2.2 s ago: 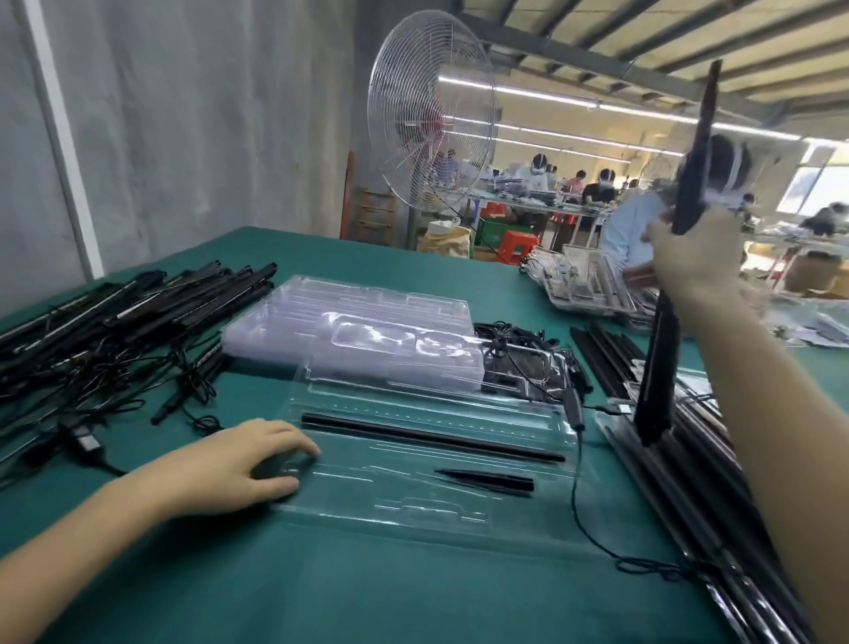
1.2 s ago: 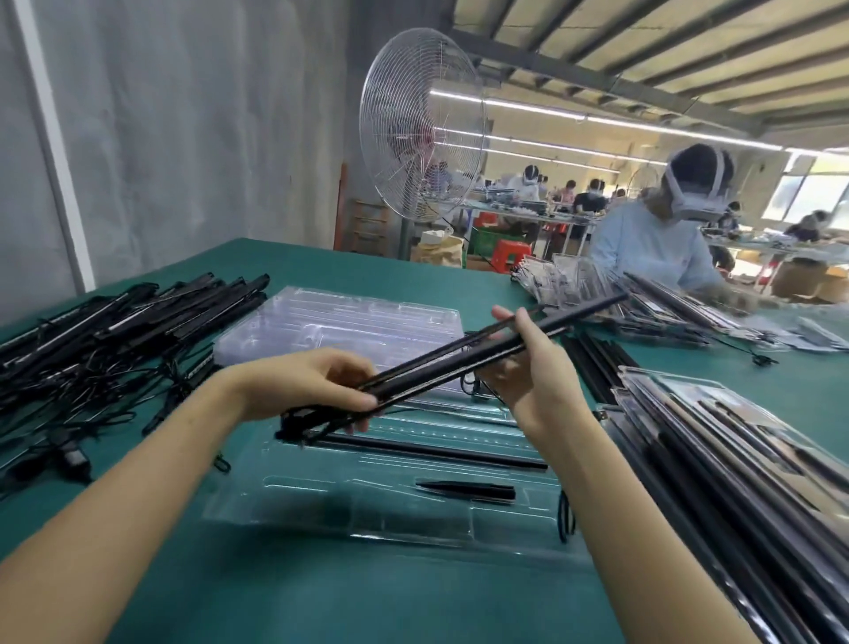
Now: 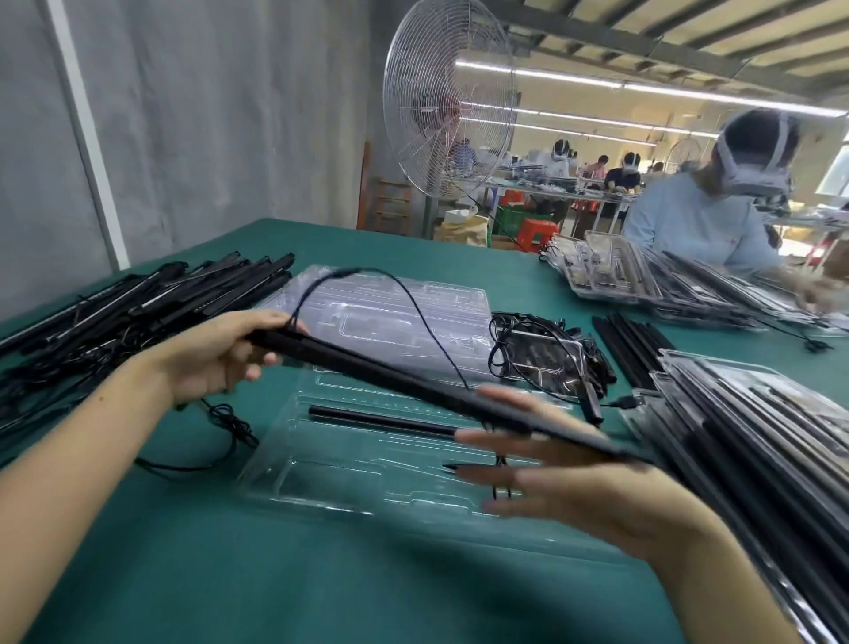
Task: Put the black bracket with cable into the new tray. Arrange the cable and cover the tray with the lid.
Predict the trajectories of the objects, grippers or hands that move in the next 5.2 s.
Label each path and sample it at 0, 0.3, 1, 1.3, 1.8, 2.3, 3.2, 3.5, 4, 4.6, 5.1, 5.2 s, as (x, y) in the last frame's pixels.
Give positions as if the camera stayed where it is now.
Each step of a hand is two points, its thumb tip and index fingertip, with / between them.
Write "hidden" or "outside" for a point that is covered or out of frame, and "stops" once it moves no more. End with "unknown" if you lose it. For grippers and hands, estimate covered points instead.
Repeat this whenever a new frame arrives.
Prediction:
black bracket with cable: (431, 393) (447, 408) (430, 444) (430, 460) (424, 468) (427, 444) (433, 449) stops
left hand: (288, 322)/(305, 336) (294, 325)/(313, 329) (301, 392)/(319, 395) (310, 397)/(323, 395) (315, 402)/(327, 402) (320, 408)/(331, 406) (328, 430)/(340, 409) (334, 430)/(342, 425) (336, 435)/(341, 428) (336, 434)/(341, 425) stops
right hand: (513, 484)/(478, 397) (456, 486)/(446, 452) (556, 421)/(595, 376) (521, 482)/(550, 399) (512, 509)/(510, 414) (525, 463)/(522, 393) (507, 474)/(529, 404) (504, 477)/(526, 402) (540, 444)/(540, 408) (558, 437)/(551, 400) (550, 460)/(553, 465) (550, 464)/(553, 468)

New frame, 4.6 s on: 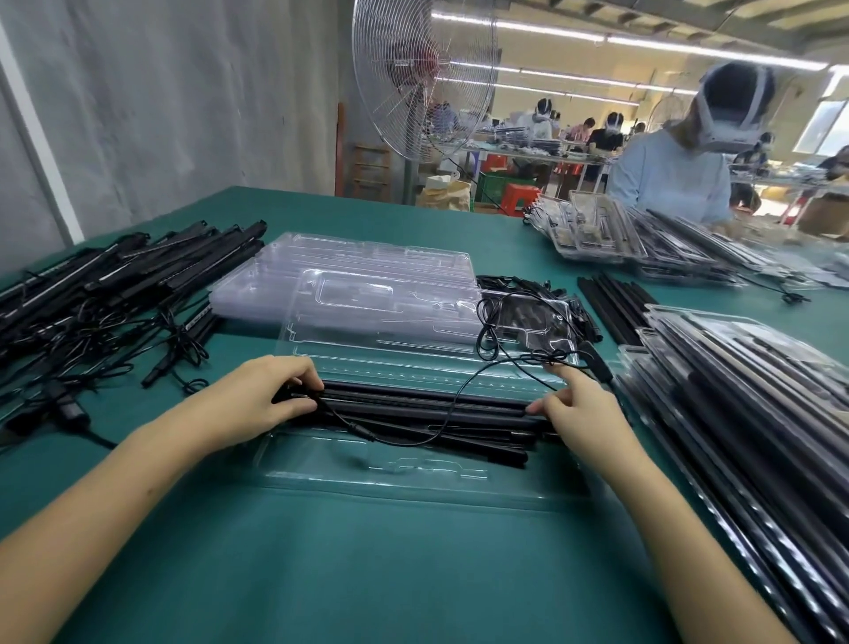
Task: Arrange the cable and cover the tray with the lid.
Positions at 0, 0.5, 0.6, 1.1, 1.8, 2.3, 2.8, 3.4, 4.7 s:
left hand: (318, 404)/(322, 394) (318, 401)/(327, 388) (320, 401)/(327, 390) (318, 402)/(326, 389) (322, 399)/(325, 396) (326, 395)/(343, 388) (329, 392)/(342, 385) (380, 398)/(339, 386) (426, 436)/(429, 420)
right hand: (546, 396)/(538, 360) (538, 420)/(542, 424) (539, 424)/(541, 427) (491, 440)/(498, 390) (591, 377)/(592, 376) (612, 427)/(604, 422) (549, 387)/(567, 364) (582, 378)/(582, 389) (606, 469)/(585, 473)

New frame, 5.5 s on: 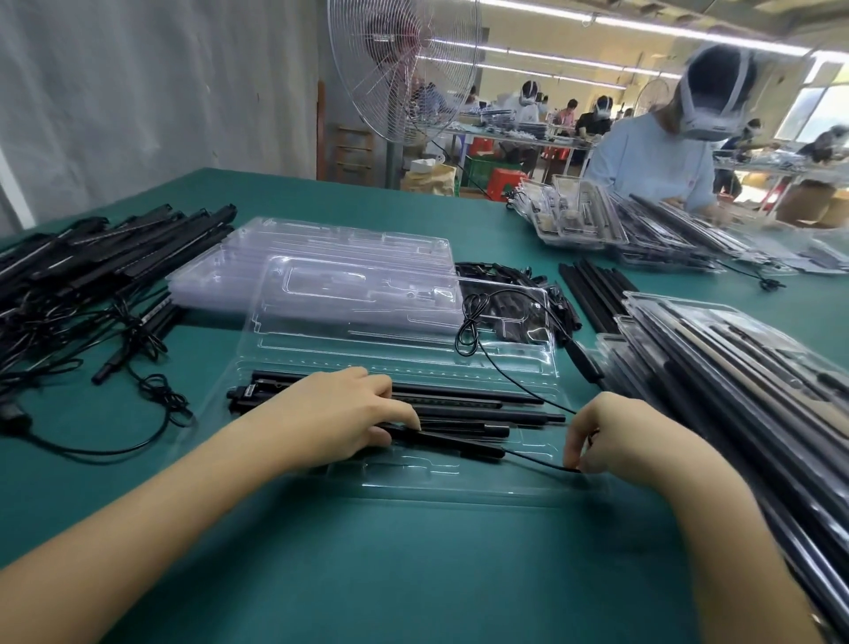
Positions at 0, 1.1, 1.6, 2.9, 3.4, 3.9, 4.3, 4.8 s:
black bracket with cable: (405, 414) (411, 412) (417, 414) (398, 410) (391, 406) (386, 413) stops
left hand: (406, 427)/(432, 411) (399, 414)/(414, 411) (421, 422)/(420, 410) (459, 394)/(433, 394) (545, 450)/(562, 404) (377, 352)/(386, 303) (372, 275)/(382, 282) (464, 221)/(502, 228)
right hand: (591, 462)/(567, 473) (473, 463)/(509, 475) (463, 443)/(470, 433) (645, 216)/(662, 216) (439, 271)/(422, 244) (437, 356)/(412, 332) (450, 375)/(444, 351) (581, 266)/(584, 232)

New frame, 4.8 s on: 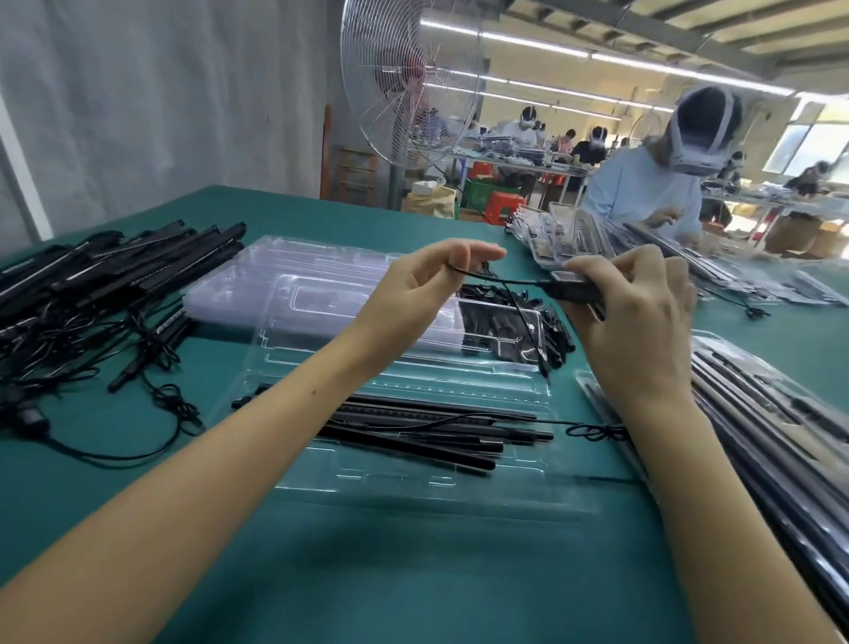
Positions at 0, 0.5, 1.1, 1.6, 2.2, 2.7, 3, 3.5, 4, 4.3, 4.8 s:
left hand: (468, 251)/(503, 258) (342, 268)/(359, 260) (385, 461)/(394, 448) (396, 473)/(401, 460) (406, 466)/(398, 456) (449, 459)/(450, 400) (447, 469)/(443, 402) (453, 461)/(460, 424) (454, 456)/(463, 421) (461, 469)/(461, 425) (461, 471)/(462, 426)
right hand: (574, 293)/(577, 262) (494, 398)/(510, 391) (435, 471)/(422, 454) (400, 473)/(403, 460) (521, 398)/(518, 381) (567, 471)/(588, 479) (592, 470)/(587, 471) (607, 459)/(589, 457) (599, 470)/(573, 462) (600, 438)/(576, 418) (521, 391)/(484, 406)

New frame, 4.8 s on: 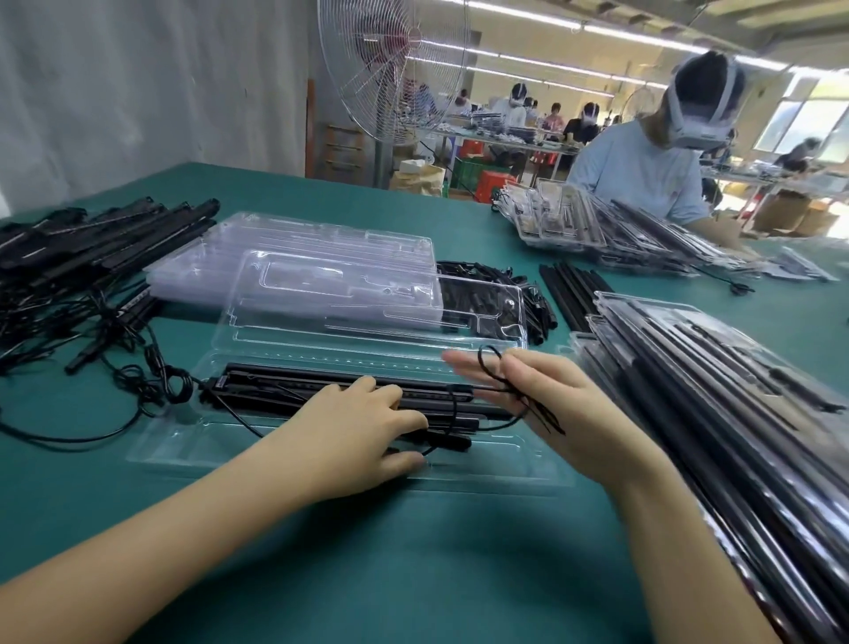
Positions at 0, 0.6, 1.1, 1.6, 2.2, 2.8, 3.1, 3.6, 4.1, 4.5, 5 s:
left hand: (433, 447)/(437, 403) (430, 445)/(429, 407) (434, 459)/(461, 412) (445, 484)/(459, 419) (440, 486)/(460, 425) (500, 464)/(458, 431) (505, 462)/(458, 432) (489, 457)/(462, 430) (483, 459)/(480, 418) (495, 479)/(472, 456) (353, 374)/(350, 378)
right hand: (489, 363)/(452, 380) (418, 418)/(449, 421) (443, 449)/(462, 440) (473, 493)/(463, 448) (494, 454)/(479, 439) (482, 447)/(481, 438) (480, 462)/(478, 448) (489, 462)/(480, 442) (492, 461)/(480, 446) stops

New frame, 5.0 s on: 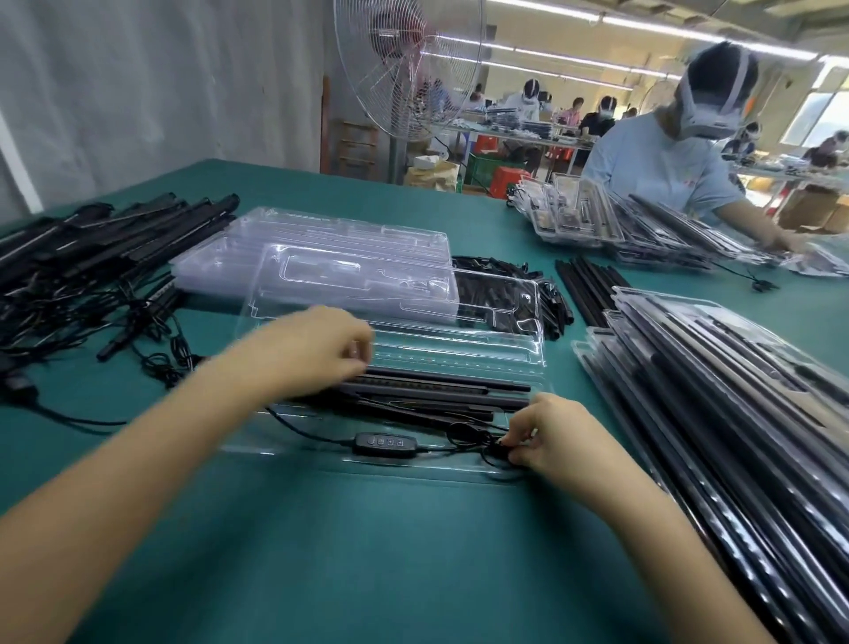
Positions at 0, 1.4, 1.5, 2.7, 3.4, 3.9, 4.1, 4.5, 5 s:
left hand: (371, 365)/(369, 369) (306, 389)/(298, 386) (305, 388)/(297, 389) (420, 445)/(440, 403) (484, 487)/(507, 447) (479, 477)/(512, 454) (473, 487)/(510, 460) (470, 485)/(502, 452) (474, 484)/(507, 453)
right hand: (506, 450)/(496, 444) (498, 436)/(488, 426) (492, 436)/(475, 395) (505, 439)/(485, 419) (509, 472)/(500, 432) (515, 456)/(497, 418) (514, 461)/(498, 416) (508, 466)/(500, 417) (488, 462)/(498, 421)

